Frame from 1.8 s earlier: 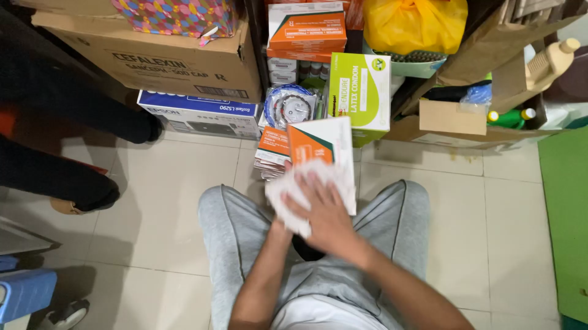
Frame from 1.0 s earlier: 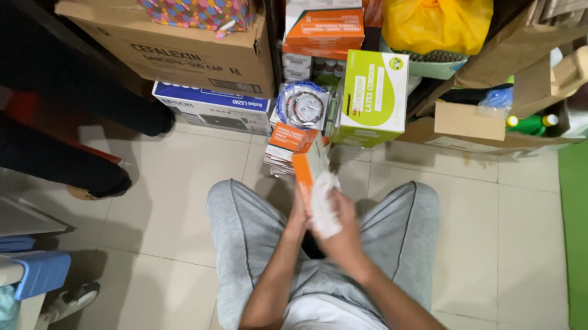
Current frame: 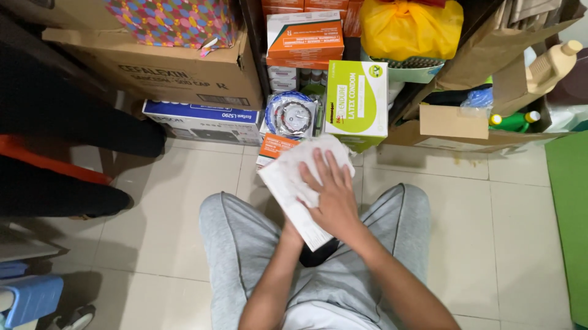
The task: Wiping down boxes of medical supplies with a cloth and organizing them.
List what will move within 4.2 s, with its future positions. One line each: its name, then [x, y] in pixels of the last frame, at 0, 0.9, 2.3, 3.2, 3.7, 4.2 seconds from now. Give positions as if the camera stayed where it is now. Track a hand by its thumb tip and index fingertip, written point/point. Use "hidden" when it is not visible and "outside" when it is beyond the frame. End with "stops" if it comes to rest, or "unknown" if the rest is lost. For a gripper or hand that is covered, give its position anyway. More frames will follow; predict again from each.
white cloth: [317, 170] [320, 235] [372, 203] [369, 205] hidden hidden
orange and white medicine box: [301, 194] [313, 186] [293, 148] [258, 145] stops
left hand: [287, 176]/[306, 157] [309, 188]/[297, 163] [264, 157]/[261, 154] [269, 125]/[267, 120] [287, 35]/[289, 51] [274, 40]/[280, 46]
right hand: [296, 205]/[297, 170] [318, 232]/[320, 214] [387, 190]/[381, 190] [386, 197]/[376, 193] unknown

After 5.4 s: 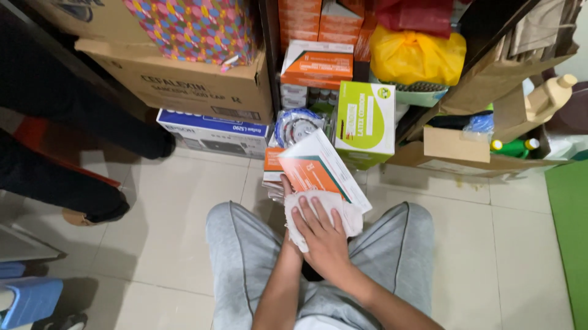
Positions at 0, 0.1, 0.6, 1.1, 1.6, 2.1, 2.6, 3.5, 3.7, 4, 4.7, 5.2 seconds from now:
white cloth: [320, 216] [317, 207] [326, 226] [330, 212] [345, 206] [349, 195] [345, 188] [326, 212] [344, 179] [356, 197] [319, 225] [318, 224]
orange and white medicine box: [323, 179] [327, 186] [336, 196] [333, 183] [331, 188] [330, 198] [331, 200] [350, 210] [348, 223] [317, 194] [324, 208] [303, 199]
left hand: [286, 179]/[305, 167] [293, 182]/[314, 174] [289, 180]/[322, 175] [293, 170]/[324, 176] [297, 170]/[323, 171] [297, 182]/[321, 185] [299, 184]/[320, 180] [304, 191]/[325, 187] [316, 196]/[338, 200] [282, 185]/[298, 182] [304, 180]/[308, 168] [305, 184]/[325, 172]
right hand: [295, 239]/[295, 208] [297, 233]/[293, 198] [304, 254]/[297, 223] [310, 241]/[304, 207] [324, 232]/[324, 201] [328, 224]/[335, 188] [324, 221]/[322, 190] [308, 240]/[303, 206] [320, 200]/[322, 165] [336, 202]/[346, 192] [303, 250]/[302, 221] [307, 255]/[301, 221]

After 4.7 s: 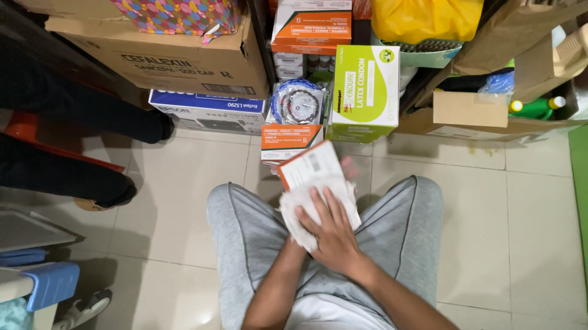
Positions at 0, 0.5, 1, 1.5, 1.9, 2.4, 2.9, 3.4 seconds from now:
white cloth: [315, 209] [314, 207] [325, 187] [351, 168] [349, 207] [353, 215] [350, 213] [359, 213]
orange and white medicine box: [320, 190] [298, 182] [298, 188] [326, 203] [319, 199] [336, 184] [286, 147] [290, 144]
left hand: [296, 162]/[300, 148] [298, 165]/[318, 151] [281, 176]/[308, 150] [322, 172]/[308, 159] [319, 182]/[299, 163] [324, 220]/[308, 195] [266, 157]/[253, 144] [268, 153]/[264, 144]
right hand: [300, 235]/[297, 206] [305, 239]/[296, 206] [310, 216]/[310, 184] [331, 189]/[343, 168] [335, 194]/[343, 183] [360, 193]/[358, 189] [347, 208]/[355, 198] [362, 209]/[357, 202]

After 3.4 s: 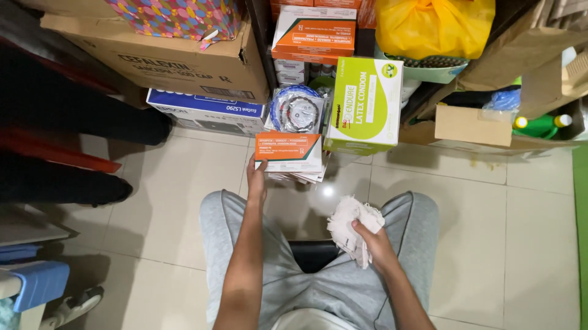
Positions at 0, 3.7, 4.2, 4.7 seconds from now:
white cloth: [354, 228] [338, 166] [313, 203] [325, 195]
orange and white medicine box: [288, 152] [266, 167] stops
orange and white medicine box: [315, 30] hidden [328, 157] [318, 182]
right hand: [357, 225]/[352, 217] [322, 179]/[312, 167] [300, 215]/[285, 210] [307, 226]/[303, 193]

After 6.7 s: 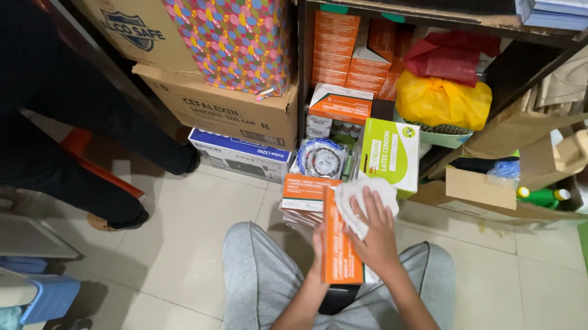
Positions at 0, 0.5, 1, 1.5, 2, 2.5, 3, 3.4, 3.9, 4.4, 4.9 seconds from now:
white cloth: [366, 204] [355, 257] [348, 247] [348, 250] [374, 196] [367, 227] [346, 206] [328, 256] [347, 231] [350, 198] [358, 253]
orange and white medicine box: [350, 235] [343, 228] [361, 247] [339, 221] [345, 226] [338, 207] [343, 240] [331, 217] [323, 223] [336, 229] [335, 228]
left hand: [313, 220]/[328, 211] [314, 226]/[327, 212] [319, 219]/[329, 201] [311, 217]/[328, 205] [306, 209]/[321, 204] [333, 197]/[316, 175] [334, 214]/[340, 182] [315, 209]/[340, 183] [289, 209]/[332, 188] [299, 209]/[320, 189] [340, 218]/[322, 195]
right hand: [344, 228]/[351, 197] [331, 289]/[334, 255] [319, 280]/[322, 244] [326, 284]/[329, 248] [364, 207]/[379, 187] [345, 237]/[368, 224] [327, 234]/[326, 201] [316, 288]/[309, 256] [337, 258]/[338, 227] [332, 221]/[339, 187] [343, 247]/[341, 236]

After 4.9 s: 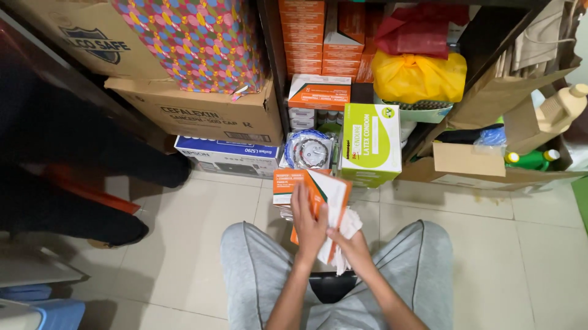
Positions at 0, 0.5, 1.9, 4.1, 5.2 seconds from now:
white cloth: [347, 237] [347, 239] [375, 237] hidden [384, 263]
orange and white medicine box: [322, 215] [313, 240] [306, 175] [307, 185] [307, 185]
orange and white medicine box: [320, 92] [320, 92] [320, 92] [320, 100] [350, 219]
left hand: [325, 204]/[304, 184] [308, 245]/[292, 229] [319, 199]/[321, 159] [301, 115]/[304, 114] [311, 205]/[335, 199]
right hand: [332, 233]/[330, 222] [333, 238]/[329, 232] [379, 220]/[375, 221] unknown

